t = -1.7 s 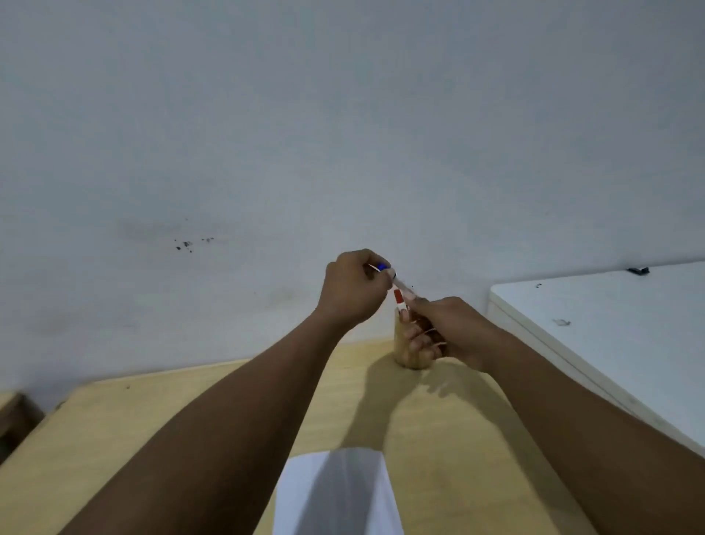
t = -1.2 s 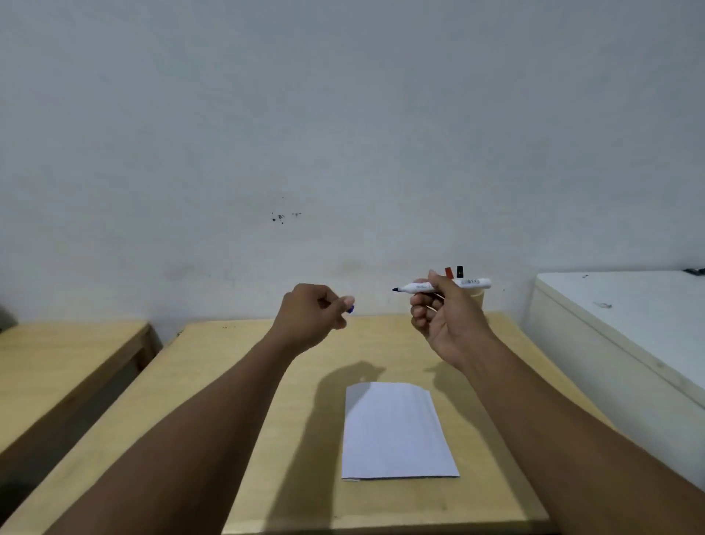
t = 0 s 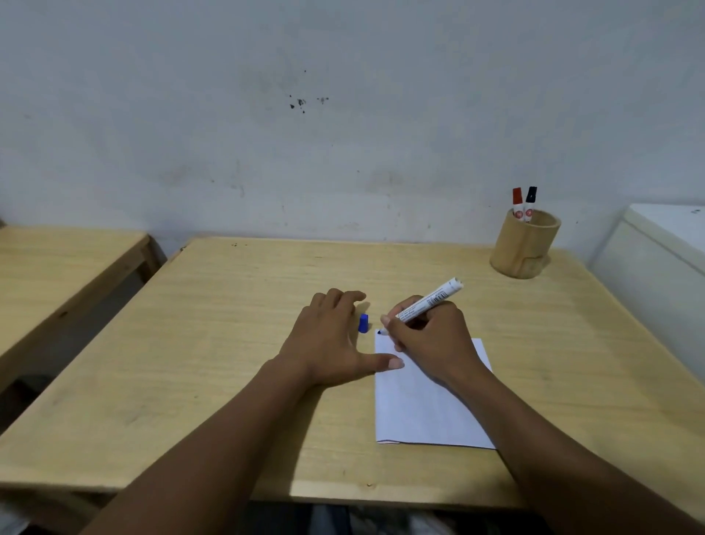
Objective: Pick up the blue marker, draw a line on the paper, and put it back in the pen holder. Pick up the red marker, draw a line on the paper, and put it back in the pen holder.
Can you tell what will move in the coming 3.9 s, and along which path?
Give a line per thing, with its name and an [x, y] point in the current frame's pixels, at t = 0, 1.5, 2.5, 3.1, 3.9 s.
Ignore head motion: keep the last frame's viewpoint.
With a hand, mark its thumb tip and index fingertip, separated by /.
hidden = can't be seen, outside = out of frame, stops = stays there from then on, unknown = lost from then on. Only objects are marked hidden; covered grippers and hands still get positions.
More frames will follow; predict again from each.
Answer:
blue marker: [423, 304] [525, 182] [524, 212] stops
red marker: [518, 205] [518, 205] [514, 204] [499, 178] [420, 239]
blue marker cap: [363, 323] [470, 181] [522, 208] stops
red marker cap: [517, 195] [517, 195] [519, 195] [494, 153] [375, 249]
left hand: [399, 358]/[366, 293] [467, 173]/[467, 187] [516, 192]/[520, 184] [497, 139]/[486, 147] [370, 247]/[367, 267]
right hand: [386, 317]/[392, 321] [491, 170]/[486, 177] [566, 211]/[560, 230] [515, 163]/[480, 208] [403, 226]/[394, 240]

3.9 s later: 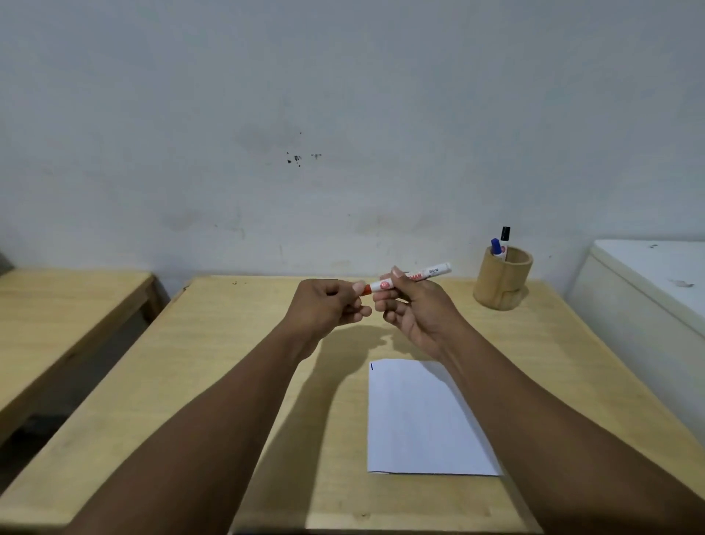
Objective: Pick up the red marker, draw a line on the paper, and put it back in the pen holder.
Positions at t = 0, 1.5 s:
red marker: [405, 279] [413, 336]
red marker cap: [365, 290] [348, 357]
left hand: [361, 288]/[358, 307] [384, 390]/[362, 347]
right hand: [389, 269]/[381, 282] [388, 354]/[388, 357]

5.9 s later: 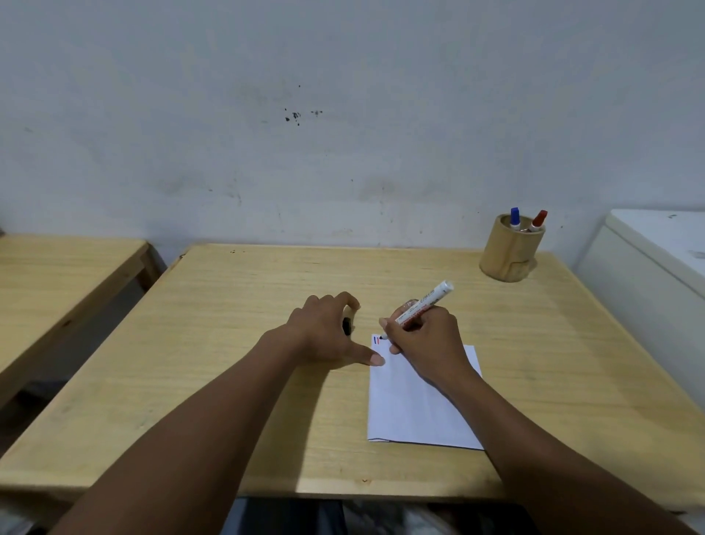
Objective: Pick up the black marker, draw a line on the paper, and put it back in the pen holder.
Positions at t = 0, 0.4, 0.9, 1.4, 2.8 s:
black marker: [418, 309] [447, 293] [516, 171] [534, 166] [524, 178]
black marker cap: [347, 325] [346, 322] [426, 194] hidden hidden
left hand: [384, 360]/[360, 307] [361, 336]/[352, 325] [425, 191]/[425, 202] [474, 187]/[469, 198] [509, 177]/[500, 179]
right hand: [383, 319]/[391, 328] [413, 292]/[413, 306] [479, 186]/[469, 193] [491, 180]/[485, 192] [562, 177]/[552, 200]

